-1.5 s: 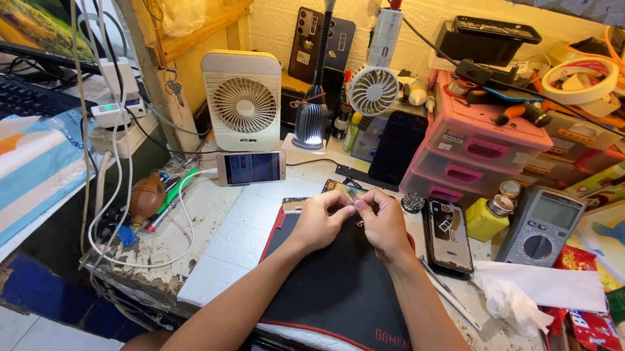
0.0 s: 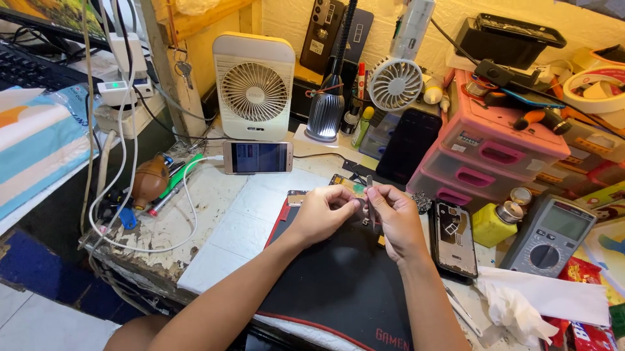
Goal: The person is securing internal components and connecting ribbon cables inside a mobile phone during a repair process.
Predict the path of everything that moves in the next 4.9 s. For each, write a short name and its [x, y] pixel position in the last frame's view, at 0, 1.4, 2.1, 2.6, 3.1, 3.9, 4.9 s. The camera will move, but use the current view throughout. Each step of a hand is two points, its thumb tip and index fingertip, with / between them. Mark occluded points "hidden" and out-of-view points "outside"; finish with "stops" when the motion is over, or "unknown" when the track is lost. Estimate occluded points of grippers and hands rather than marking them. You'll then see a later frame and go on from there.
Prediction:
metal tweezers: [371, 203] [389, 197] [361, 186] [362, 188] [390, 198] [408, 189] [410, 196]
thin flat metal pry card: [359, 204] [357, 209] [353, 205] [354, 208] [346, 206] [366, 203] [323, 181]
left hand: [357, 203]/[359, 204] [361, 199]/[361, 203] [362, 201]/[363, 201] [357, 199]/[357, 202] [354, 197]/[357, 203] [351, 198]/[353, 198] [307, 169]/[312, 163]
right hand: [372, 190]/[366, 192] [391, 185]/[383, 188] [364, 187]/[359, 184] [364, 193]/[362, 191] [391, 191]/[385, 194] [391, 184]/[384, 191] [391, 200]/[386, 192]

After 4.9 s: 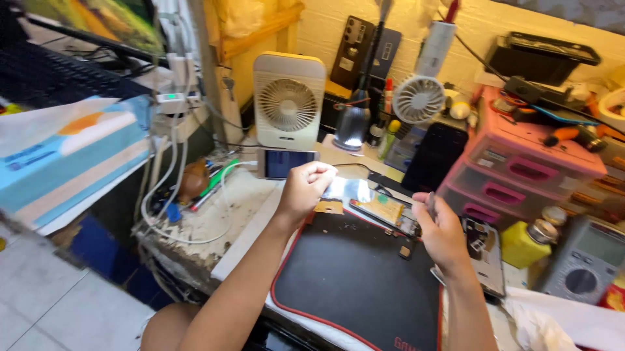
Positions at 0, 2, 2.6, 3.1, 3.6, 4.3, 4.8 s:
metal tweezers: [431, 206] [276, 214] stops
thin flat metal pry card: [347, 189] [267, 206] stops
phone motherboard: hidden hidden hidden [332, 199] [368, 258] [385, 244] [381, 243]
right hand: [412, 211]/[407, 203] [333, 241]/[331, 249] [333, 244]/[331, 252] [356, 232]/[349, 242] [393, 226]/[382, 240] [416, 226]/[412, 230] [411, 232]/[406, 234]

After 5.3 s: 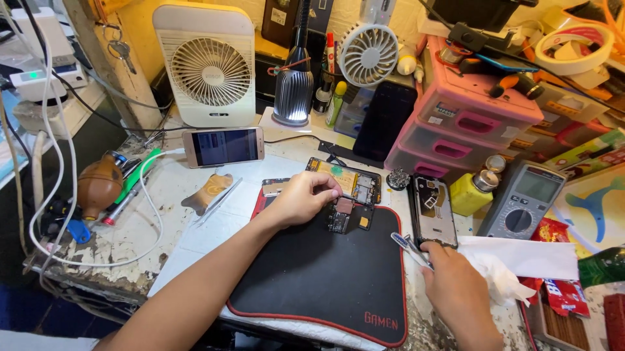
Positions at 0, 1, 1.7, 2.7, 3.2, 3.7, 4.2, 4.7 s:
white toothbrush: [418, 256] [423, 285] [516, 185] [441, 204] [356, 230] [357, 229] [360, 227] [343, 248]
left hand: [337, 191]/[341, 197] [339, 193]/[340, 199] [334, 194]/[340, 197] [335, 200]/[338, 199] [337, 209]/[339, 210] stops
right hand: [423, 270]/[423, 249] [433, 270]/[419, 257] [526, 200]/[507, 185] [460, 218]/[441, 199] [382, 240]/[360, 217] [382, 242]/[367, 227] [386, 242]/[371, 227] [364, 258]/[348, 246]

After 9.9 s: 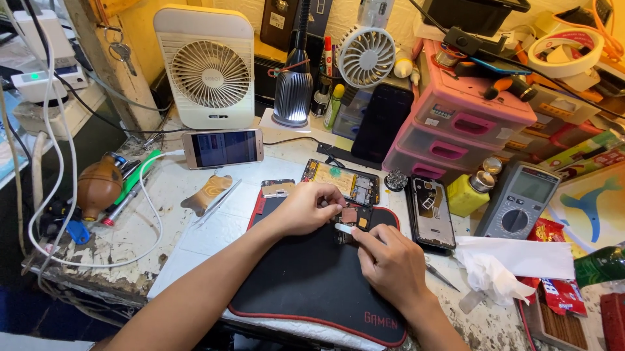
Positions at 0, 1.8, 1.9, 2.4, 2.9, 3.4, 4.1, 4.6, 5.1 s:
white toothbrush: [350, 230] hidden hidden [364, 237] [357, 252] [360, 236] [360, 247] [363, 237] [358, 247]

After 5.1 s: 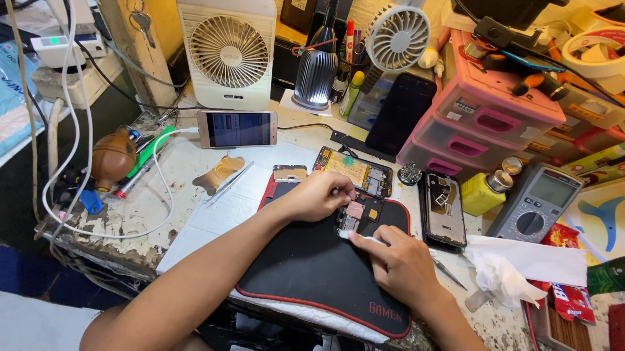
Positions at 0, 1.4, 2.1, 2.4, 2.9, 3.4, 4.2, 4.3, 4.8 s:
white toothbrush: [367, 240] [367, 242] [368, 241] [375, 234] [367, 226] [361, 240] [363, 233] [361, 239] [509, 182]
right hand: [375, 245]/[352, 232] [372, 247]/[354, 235] [370, 244]/[353, 233] [373, 244]/[356, 232] [378, 240]/[361, 228] [380, 243]/[363, 236] [380, 238]/[366, 237] [382, 241]/[367, 238] [511, 204]/[491, 190]

